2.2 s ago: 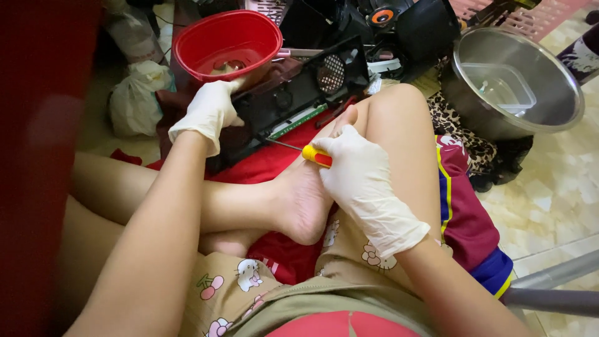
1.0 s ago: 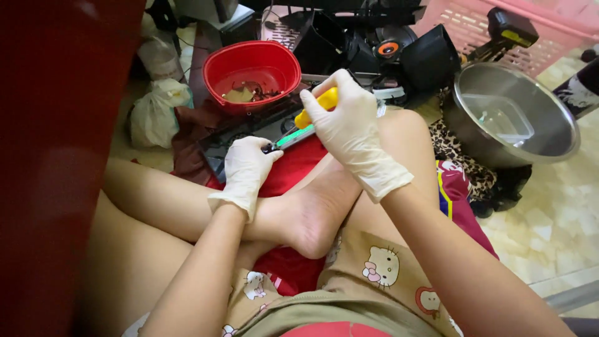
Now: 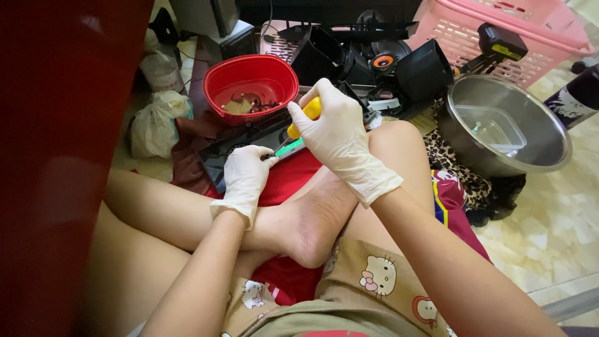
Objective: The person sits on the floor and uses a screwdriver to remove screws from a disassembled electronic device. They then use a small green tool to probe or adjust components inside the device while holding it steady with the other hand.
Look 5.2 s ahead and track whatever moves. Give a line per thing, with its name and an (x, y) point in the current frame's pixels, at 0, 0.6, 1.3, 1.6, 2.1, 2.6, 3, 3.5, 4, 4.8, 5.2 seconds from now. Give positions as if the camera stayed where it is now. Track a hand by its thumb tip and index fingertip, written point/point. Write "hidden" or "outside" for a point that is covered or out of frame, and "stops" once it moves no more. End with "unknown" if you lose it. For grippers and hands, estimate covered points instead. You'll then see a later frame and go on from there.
yellow and red screwdriver: (299, 126) (281, 124) (272, 126) (270, 127) (272, 130) (279, 133) (283, 135) (275, 136) (280, 136) (277, 130) (271, 136)
long black plastic speaker casing with green circuit strip: (279, 137) (274, 139) (269, 140) (269, 138) (267, 137) (268, 137) (267, 135) (266, 138) stops
right hand: (290, 110)/(306, 107) (264, 130)/(276, 113) (250, 110)/(269, 106) (259, 109)/(265, 106) (276, 132)/(259, 133) (269, 104)/(292, 98) (273, 128)/(287, 115) (274, 136)/(270, 128) (256, 126)/(279, 124) (277, 136)/(269, 128) (268, 141)/(259, 137)

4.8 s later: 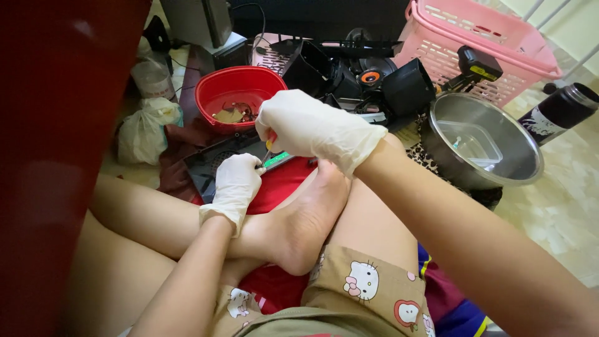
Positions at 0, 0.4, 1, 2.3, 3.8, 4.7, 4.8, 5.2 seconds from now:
right hand: (270, 147)/(262, 139) (261, 151)/(252, 148) (266, 150)/(252, 147) (261, 137)/(267, 127) (258, 124)/(281, 104) (273, 145)/(265, 127) (276, 147)/(263, 131) (279, 147)/(276, 140)

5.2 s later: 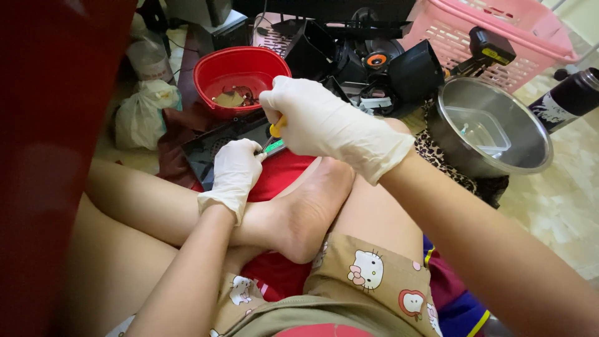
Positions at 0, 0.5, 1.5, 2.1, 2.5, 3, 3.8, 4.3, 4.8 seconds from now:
yellow and red screwdriver: (277, 127) (270, 124) (265, 115) (275, 119) (271, 126) (277, 122) (270, 122) (274, 133) (271, 127)
left hand: (261, 157)/(261, 151) (269, 151)/(268, 146) (271, 155)/(266, 153) (272, 152)/(272, 147) (271, 155)/(270, 152) (271, 155)/(268, 149) (276, 144)/(273, 128) (279, 144)/(274, 142) (275, 147)/(272, 143)
right hand: (282, 132)/(280, 124) (262, 124)/(265, 119) (258, 119)/(270, 100) (266, 130)/(263, 115) (272, 134)/(258, 124) (251, 124)/(289, 118) (271, 130)/(268, 115) (262, 110)/(294, 110) (265, 133)/(272, 123)

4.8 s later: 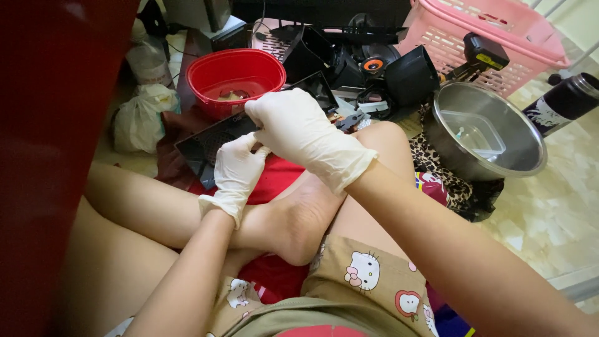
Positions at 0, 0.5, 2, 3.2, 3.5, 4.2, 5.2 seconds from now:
yellow and red screwdriver: (265, 131) (261, 126) (285, 126) (278, 135) stops
left hand: (269, 151)/(266, 147) (261, 146)/(266, 151) (281, 139)/(282, 127) (277, 149)/(281, 122) (285, 141)/(282, 132) (279, 147)/(278, 141) (280, 153)/(279, 138)
right hand: (260, 138)/(266, 128) (254, 134)/(255, 121) (268, 126)/(296, 126) (264, 146)/(283, 129) (271, 123)/(305, 140) (268, 129)/(300, 137) (279, 134)/(287, 123)

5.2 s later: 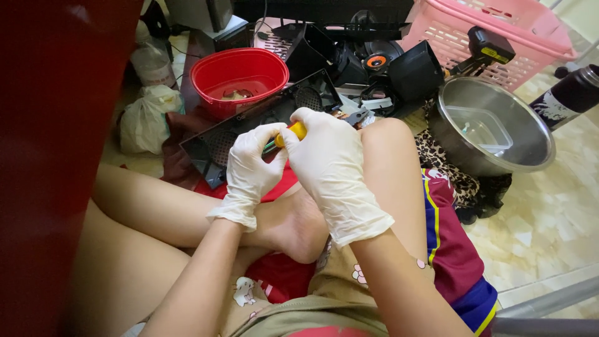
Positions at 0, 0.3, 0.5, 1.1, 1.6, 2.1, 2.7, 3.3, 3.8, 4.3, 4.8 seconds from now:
yellow and red screwdriver: (288, 136) (289, 137) (287, 135) (286, 137) (290, 141) (292, 143) (293, 141) (292, 140) (290, 150) (314, 150) (337, 157)
left hand: (287, 151)/(285, 136) (287, 146)/(282, 136) (287, 148)/(284, 133) (286, 149)/(279, 129) (290, 149)/(286, 137) (293, 150)/(288, 138) (293, 149)/(290, 139) (293, 153)/(287, 143) (293, 154)/(292, 147) (260, 162)/(244, 130) (274, 167)/(263, 143)
right hand: (286, 132)/(294, 121) (286, 127)/(308, 126) (285, 132)/(295, 120) (282, 138)/(295, 125) (286, 132)/(307, 134) (290, 139)/(307, 133) (289, 139)/(300, 127) (286, 131)/(311, 129) (288, 144)/(302, 141) (319, 144)/(331, 143) (354, 143)/(360, 152)

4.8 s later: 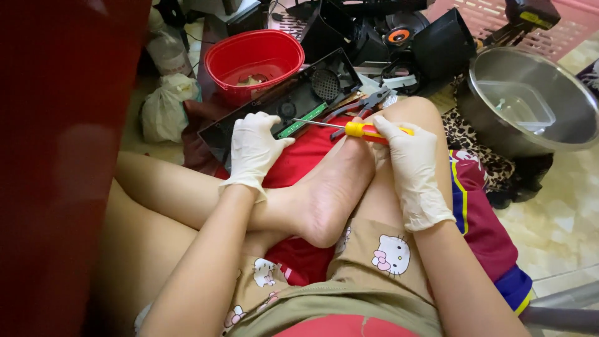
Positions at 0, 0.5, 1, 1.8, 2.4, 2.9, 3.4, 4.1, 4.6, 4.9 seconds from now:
yellow and red screwdriver: (358, 130) (347, 140) (339, 140) (343, 131) (389, 118) (380, 110) (378, 112) (374, 112) (374, 110) (358, 104)
long black plastic speaker casing with green circuit strip: (280, 107) (280, 107) (280, 107) (280, 107) (289, 101) (276, 106) (273, 115) (270, 114) stops
left hand: (293, 144)/(281, 119) (293, 136)/(291, 130) (283, 137)/(280, 132) (271, 60)/(269, 55) (295, 116)/(290, 105) (320, 117)/(313, 104) (313, 124)/(305, 123) stops
right hand: (376, 114)/(383, 123) (372, 128)/(377, 134) (356, 131)/(363, 136) (359, 127)/(364, 130) (415, 108)/(412, 124) (397, 96)/(404, 106) (402, 98)/(403, 111) (391, 97)/(397, 108) (391, 93)/(396, 101) (364, 89)/(375, 100)

